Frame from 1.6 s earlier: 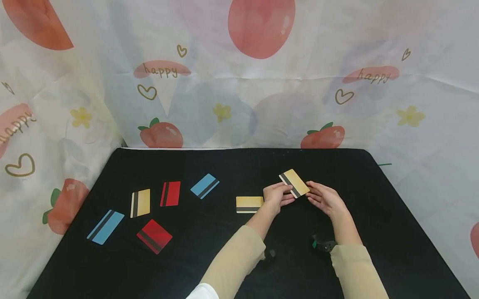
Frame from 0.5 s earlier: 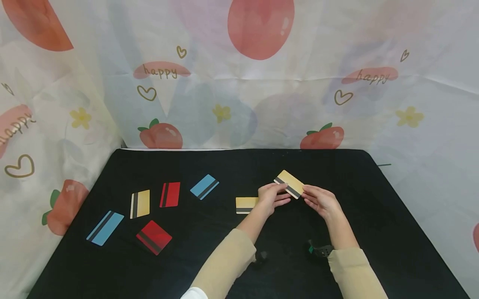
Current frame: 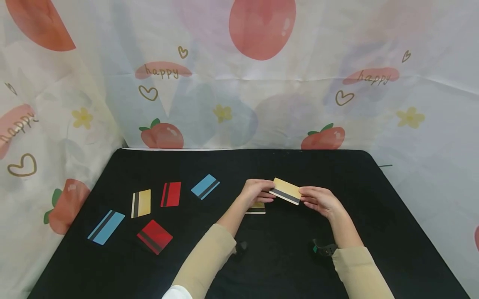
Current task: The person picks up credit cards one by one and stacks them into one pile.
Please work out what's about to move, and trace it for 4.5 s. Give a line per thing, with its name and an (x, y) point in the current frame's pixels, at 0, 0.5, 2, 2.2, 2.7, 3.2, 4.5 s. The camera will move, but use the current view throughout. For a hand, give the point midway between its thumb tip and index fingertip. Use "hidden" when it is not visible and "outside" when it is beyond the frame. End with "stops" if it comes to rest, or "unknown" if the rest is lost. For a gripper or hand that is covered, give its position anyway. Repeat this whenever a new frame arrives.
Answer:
gold card with black stripe: (286, 191) (280, 195) (252, 199) (251, 201) stops
left hand: (284, 184) (277, 192) (248, 195) (248, 197) (247, 200) stops
right hand: (308, 189) (300, 190) (274, 198) (273, 199) (271, 201) stops

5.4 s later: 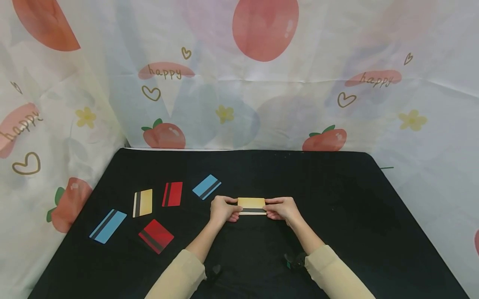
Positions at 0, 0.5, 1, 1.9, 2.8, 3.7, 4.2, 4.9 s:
left hand: (249, 203) (247, 201) (235, 191) (205, 188) (196, 187) (201, 188) (204, 190) (205, 190)
right hand: (273, 204) (274, 202) (271, 192) (248, 177) (231, 171) (228, 172) (227, 174) (227, 179)

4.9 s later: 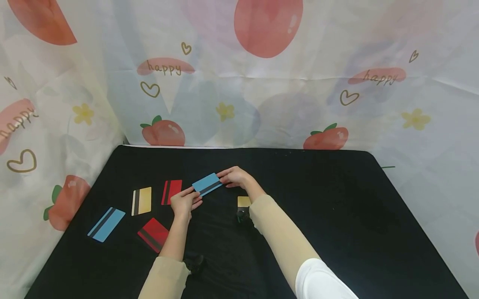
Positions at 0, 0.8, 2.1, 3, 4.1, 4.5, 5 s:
blue card with black stripe: (207, 184) (210, 184) (230, 187) (246, 192) (253, 203) stops
left hand: (204, 188) (206, 186) (225, 187) (242, 191) (248, 201) stops
right hand: (227, 178) (232, 180) (252, 184) (268, 191) (274, 203) stops

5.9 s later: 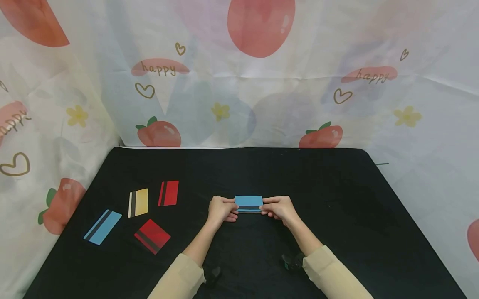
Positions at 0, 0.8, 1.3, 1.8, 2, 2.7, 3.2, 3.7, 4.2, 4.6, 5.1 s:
left hand: (246, 202) (246, 203) (246, 203) (246, 203) (246, 203) (246, 202) (239, 199) (219, 198) (196, 202) (173, 207) (149, 215)
right hand: (269, 203) (269, 204) (269, 204) (269, 205) (269, 205) (269, 204) (272, 200) (263, 200) (248, 205) (234, 211) (217, 219)

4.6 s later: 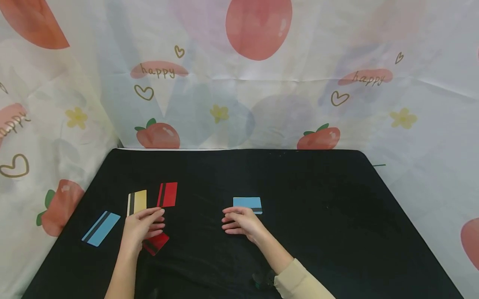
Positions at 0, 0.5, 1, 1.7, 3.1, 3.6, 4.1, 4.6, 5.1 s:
red card with black stripe: (154, 241) (154, 241) (154, 241) (154, 241) (154, 236) (155, 233) (160, 229) (167, 221) (175, 214)
left hand: (172, 208) (148, 216) (140, 218) (140, 222) (149, 225) (153, 231) (157, 226) (162, 218) (170, 212)
right hand: (233, 212) (215, 220) (203, 228) (190, 234) (185, 227) (187, 222) (192, 215) (197, 212) (200, 210)

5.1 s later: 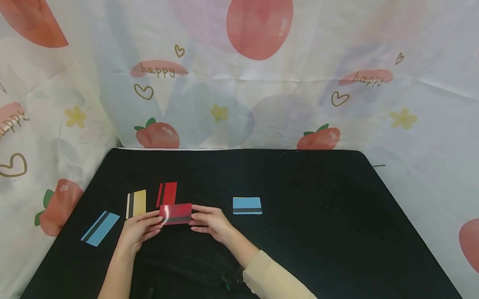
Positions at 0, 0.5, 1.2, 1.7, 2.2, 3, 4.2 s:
red card with black stripe: (175, 214) (184, 209) (205, 202) (221, 202) (232, 203) (245, 204) (247, 205)
left hand: (169, 212) (177, 207) (200, 202) (216, 201) (228, 201) (241, 202) (244, 203)
right hand: (200, 210) (207, 205) (228, 200) (243, 201) (254, 201) (266, 202) (269, 203)

